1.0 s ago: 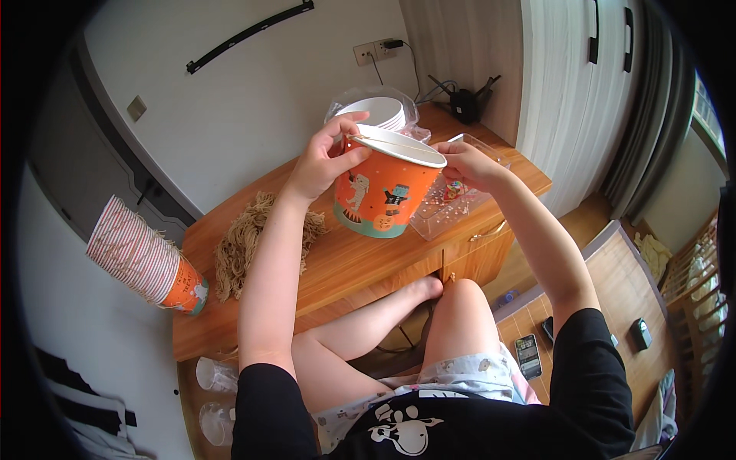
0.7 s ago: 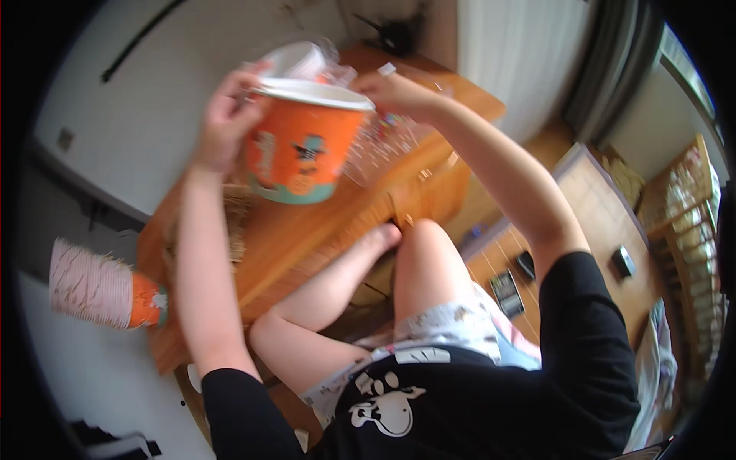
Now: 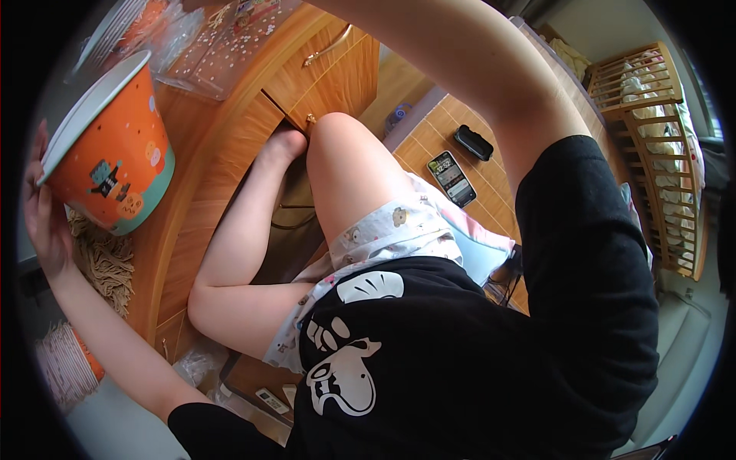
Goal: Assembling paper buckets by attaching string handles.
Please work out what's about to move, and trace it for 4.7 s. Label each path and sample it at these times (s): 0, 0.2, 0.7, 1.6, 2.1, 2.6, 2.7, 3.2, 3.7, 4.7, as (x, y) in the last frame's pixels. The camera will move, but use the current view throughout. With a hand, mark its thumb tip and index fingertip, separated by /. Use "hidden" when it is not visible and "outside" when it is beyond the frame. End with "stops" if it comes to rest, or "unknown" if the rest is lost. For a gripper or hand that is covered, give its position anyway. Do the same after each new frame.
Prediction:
orange Halloween paper bucket: (109, 149) (112, 189) (91, 135) (76, 288) (69, 288) (113, 237) (106, 241) (77, 269) (82, 271) (81, 282)
twine string handle: hidden hidden hidden (61, 270) (45, 276) (52, 203) (47, 213) (75, 240) (76, 248) (72, 236)
left hand: (45, 185)/(49, 154) (50, 236)/(53, 193) (112, 285)/(104, 278) (125, 348)/(102, 298) (142, 271)/(96, 272) (109, 274)/(113, 280) (107, 277)/(109, 281) (153, 378)/(186, 332) (136, 329)/(159, 328) (168, 313)/(189, 319)
right hand: (177, 19)/(166, 8) (131, 115)/(118, 95) (109, 257)/(104, 246) (122, 306)/(106, 311) unknown

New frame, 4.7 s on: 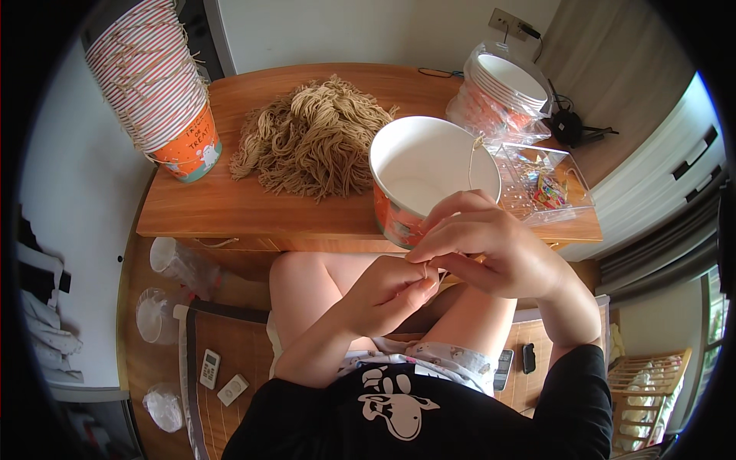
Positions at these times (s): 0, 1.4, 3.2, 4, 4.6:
orange Halloween paper bucket: (428, 178) (405, 175) (412, 172) (407, 180) (412, 183)
twine string handle: (471, 170) (459, 161) (459, 164) (458, 153) hidden
left hand: (431, 284)/(420, 299) (393, 261)/(395, 259) (389, 259)/(390, 264) (386, 222)/(374, 222) (389, 208)/(381, 212)
right hand: (439, 267)/(415, 259) (413, 245)/(396, 218) (412, 259)/(388, 254) (430, 209)/(418, 175) (417, 185)/(399, 144)

